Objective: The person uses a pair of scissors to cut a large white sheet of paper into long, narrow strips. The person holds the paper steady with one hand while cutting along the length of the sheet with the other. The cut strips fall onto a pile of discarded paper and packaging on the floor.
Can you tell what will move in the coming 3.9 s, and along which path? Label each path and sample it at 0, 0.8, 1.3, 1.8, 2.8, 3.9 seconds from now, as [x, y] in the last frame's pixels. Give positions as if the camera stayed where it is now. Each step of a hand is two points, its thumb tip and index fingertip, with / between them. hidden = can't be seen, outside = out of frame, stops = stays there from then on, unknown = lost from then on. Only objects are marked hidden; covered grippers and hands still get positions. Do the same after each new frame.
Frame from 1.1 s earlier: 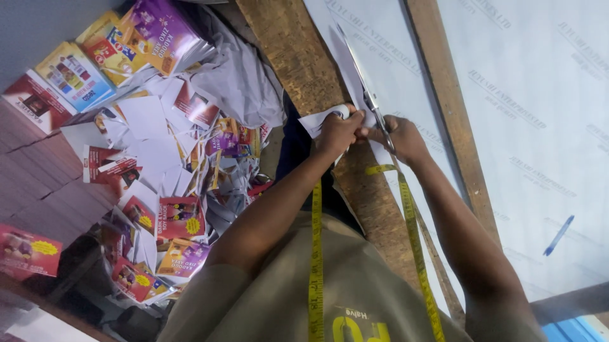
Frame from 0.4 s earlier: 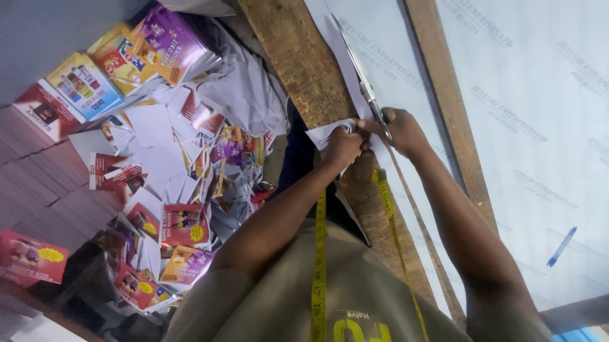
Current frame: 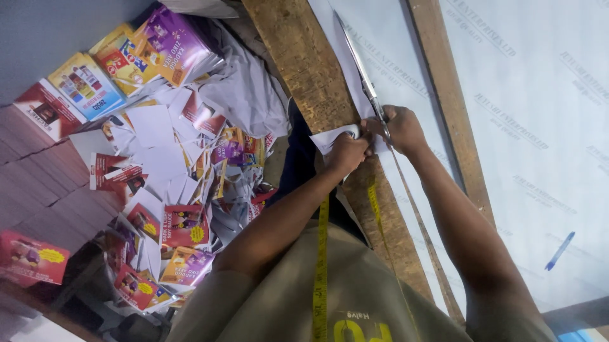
large metal scissors: [368, 88] [360, 68] [348, 40] [338, 20] outside [454, 211]
rolled white paper piece: [331, 139] [333, 140] [333, 141] [335, 142] [334, 143] [381, 258]
long narrow white paper strip: [383, 152] [382, 150] [382, 148] [382, 146] [381, 146] [411, 292]
left hand: [372, 133]/[372, 150] [371, 134]/[370, 146] [376, 140]/[376, 148] [373, 140]/[372, 151] [378, 141]/[375, 151] [409, 268]/[401, 268]
right hand: [361, 125]/[378, 129] [358, 104]/[377, 108] [342, 81]/[363, 88] [333, 67]/[356, 76] [322, 47]/[344, 53] [411, 302]/[404, 299]

